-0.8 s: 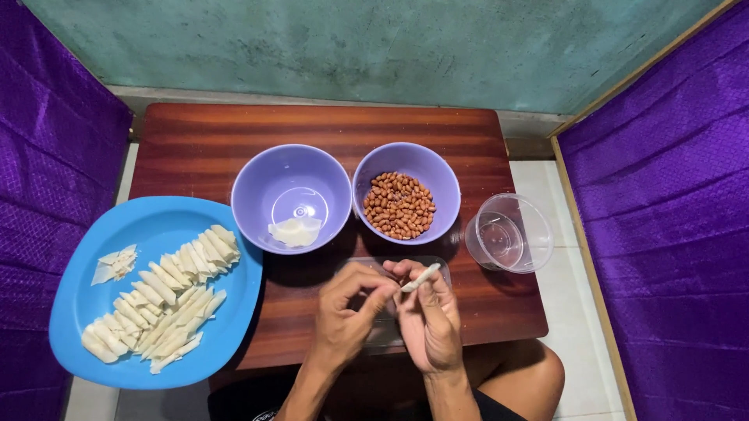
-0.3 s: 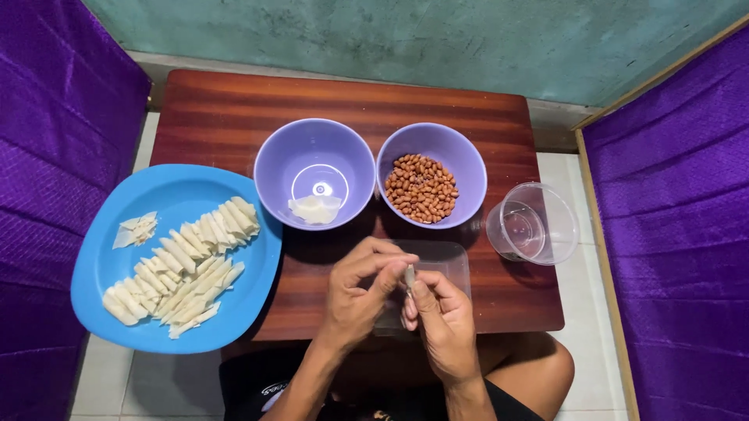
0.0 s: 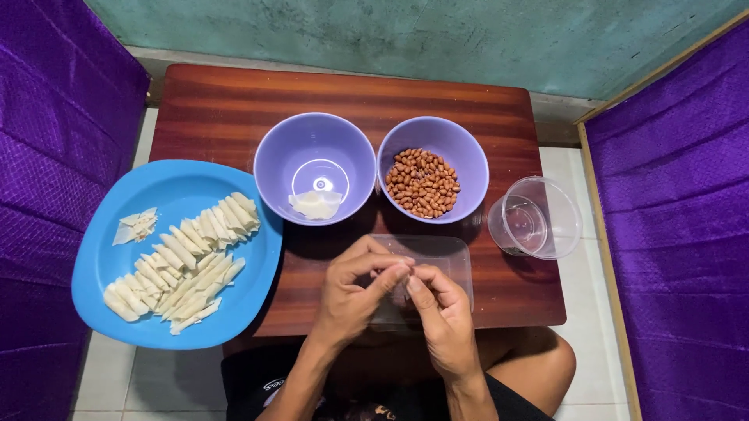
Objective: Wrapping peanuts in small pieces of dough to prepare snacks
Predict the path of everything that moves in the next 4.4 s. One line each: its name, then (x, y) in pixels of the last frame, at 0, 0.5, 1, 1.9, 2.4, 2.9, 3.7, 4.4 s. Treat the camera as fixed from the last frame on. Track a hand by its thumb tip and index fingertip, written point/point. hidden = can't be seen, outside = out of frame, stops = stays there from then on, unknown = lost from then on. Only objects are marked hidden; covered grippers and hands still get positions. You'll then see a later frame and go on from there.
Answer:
small rolled white dough wrapper: (407, 276) (407, 279) (404, 286) (399, 298) (406, 297) (407, 291) (400, 297) (405, 306)
left hand: (405, 275)/(413, 263) (392, 264)/(405, 252) (340, 235)/(390, 242) (403, 315)/(410, 303) (403, 311)/(409, 298) (410, 309)/(414, 295) (414, 321)/(403, 294) (413, 321)/(405, 315)
right hand: (409, 285)/(395, 277) (414, 284)/(397, 286) (377, 306)/(369, 305) (413, 306)/(401, 306) (427, 302)/(418, 289) (424, 303)/(423, 295) (408, 322)/(401, 305) (405, 328)/(396, 323)

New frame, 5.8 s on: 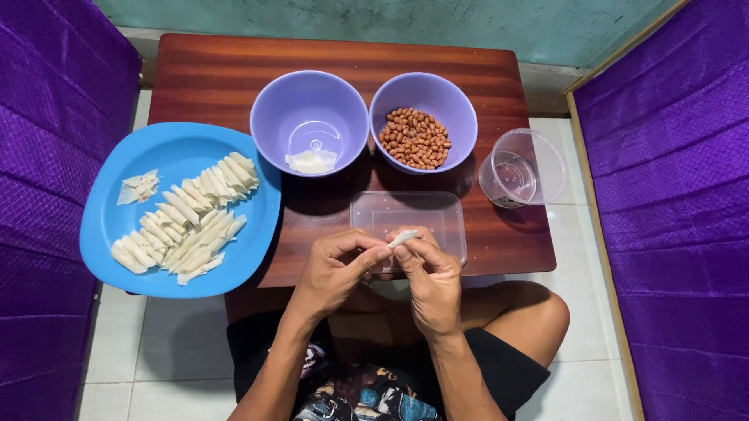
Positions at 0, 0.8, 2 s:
small rolled white dough wrapper: (401, 239) (403, 226) (401, 223)
left hand: (390, 252)/(393, 256) (395, 236)/(393, 228) (394, 240)/(395, 230)
right hand: (394, 246)/(386, 244) (402, 238)/(397, 233) (397, 232)/(391, 231)

